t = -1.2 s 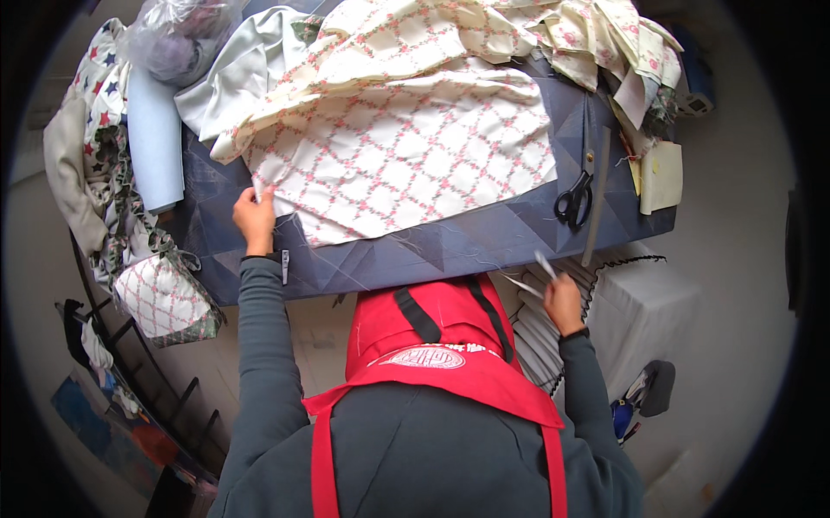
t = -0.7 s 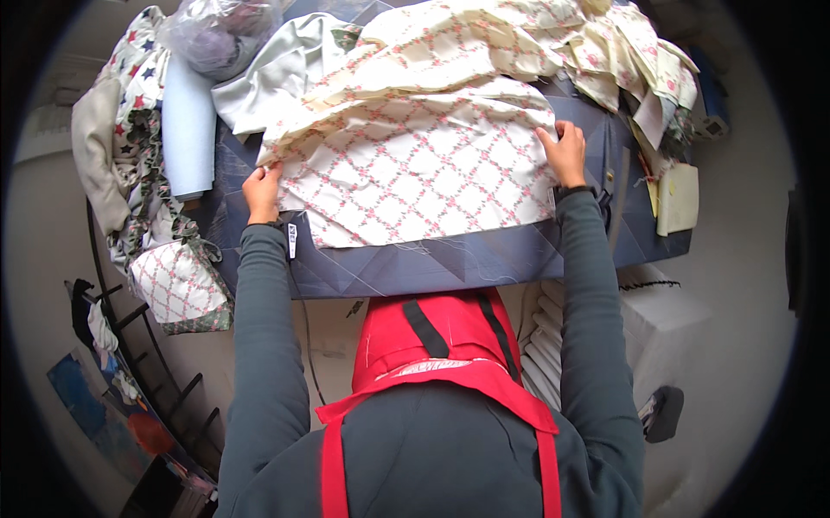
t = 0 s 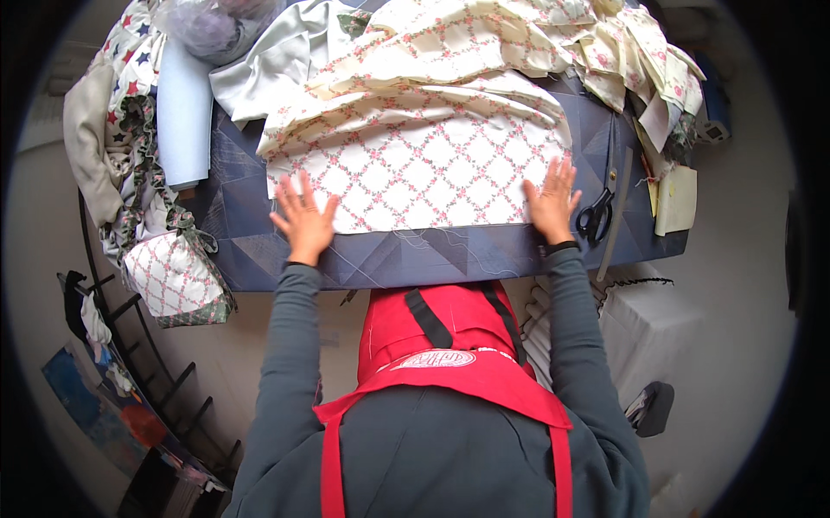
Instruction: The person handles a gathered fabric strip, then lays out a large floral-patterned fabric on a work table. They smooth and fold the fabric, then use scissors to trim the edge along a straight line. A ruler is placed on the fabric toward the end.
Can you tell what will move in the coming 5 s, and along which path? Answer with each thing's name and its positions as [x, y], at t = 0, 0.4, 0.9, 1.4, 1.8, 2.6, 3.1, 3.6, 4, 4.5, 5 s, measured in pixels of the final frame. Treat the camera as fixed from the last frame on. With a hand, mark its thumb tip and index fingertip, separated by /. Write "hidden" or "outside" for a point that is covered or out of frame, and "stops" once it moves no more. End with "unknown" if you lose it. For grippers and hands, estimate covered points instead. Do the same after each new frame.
metal ruler: [617, 214] [617, 214] [620, 206] [539, 244] [499, 240] [503, 236] [505, 236] [507, 237] [504, 238] [498, 239] [490, 237]
left hand: [339, 198]/[306, 171] [365, 252]/[341, 215] [363, 247]/[333, 220] [385, 257]/[369, 237] [455, 238]/[458, 226] [454, 244]/[464, 234] [458, 246]/[472, 235] [455, 245]/[473, 234] [451, 237]/[453, 226] [417, 239]/[408, 221] [330, 241]/[327, 223]
right hand: [517, 182]/[551, 156] [529, 223]/[554, 196] [604, 219]/[614, 208] [554, 233]/[553, 230] [533, 238]/[542, 230] [540, 237]/[549, 223] [544, 235]/[553, 222] [548, 237]/[551, 216] [540, 236]/[542, 220] stops

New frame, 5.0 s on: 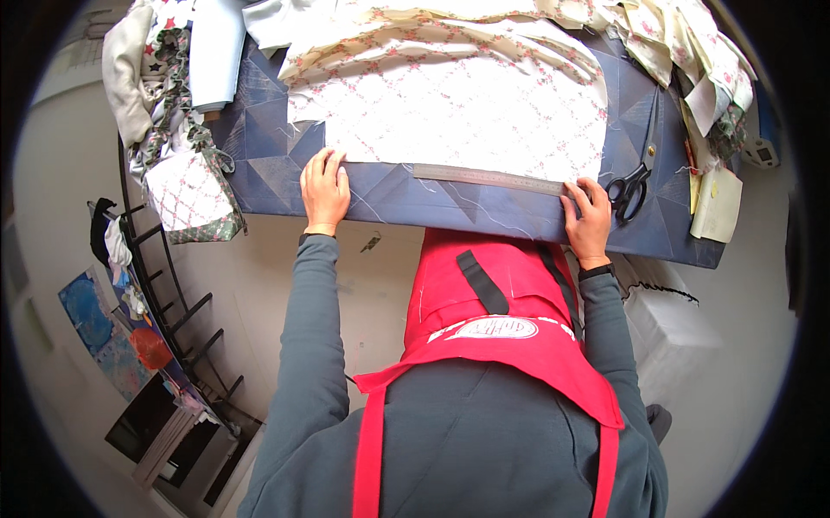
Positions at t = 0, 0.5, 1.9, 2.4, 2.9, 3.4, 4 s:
metal ruler: [499, 179] [499, 180] [491, 209] [478, 209] [467, 216] [559, 198] [558, 207]
blue pen: hidden hidden hidden [634, 80] [642, 109] [641, 184] [638, 185]
left hand: [342, 170]/[341, 152] [368, 173]/[363, 161] [478, 208]/[482, 208] [469, 187]/[437, 189] [436, 184]/[430, 193] [558, 168]/[551, 173] [556, 172]/[550, 181]
right hand: [566, 199]/[570, 183] [569, 197]/[578, 184] [615, 54]/[612, 52] [631, 70]/[624, 72] [637, 94]/[629, 99] [642, 177]/[635, 157] [644, 175]/[619, 165]

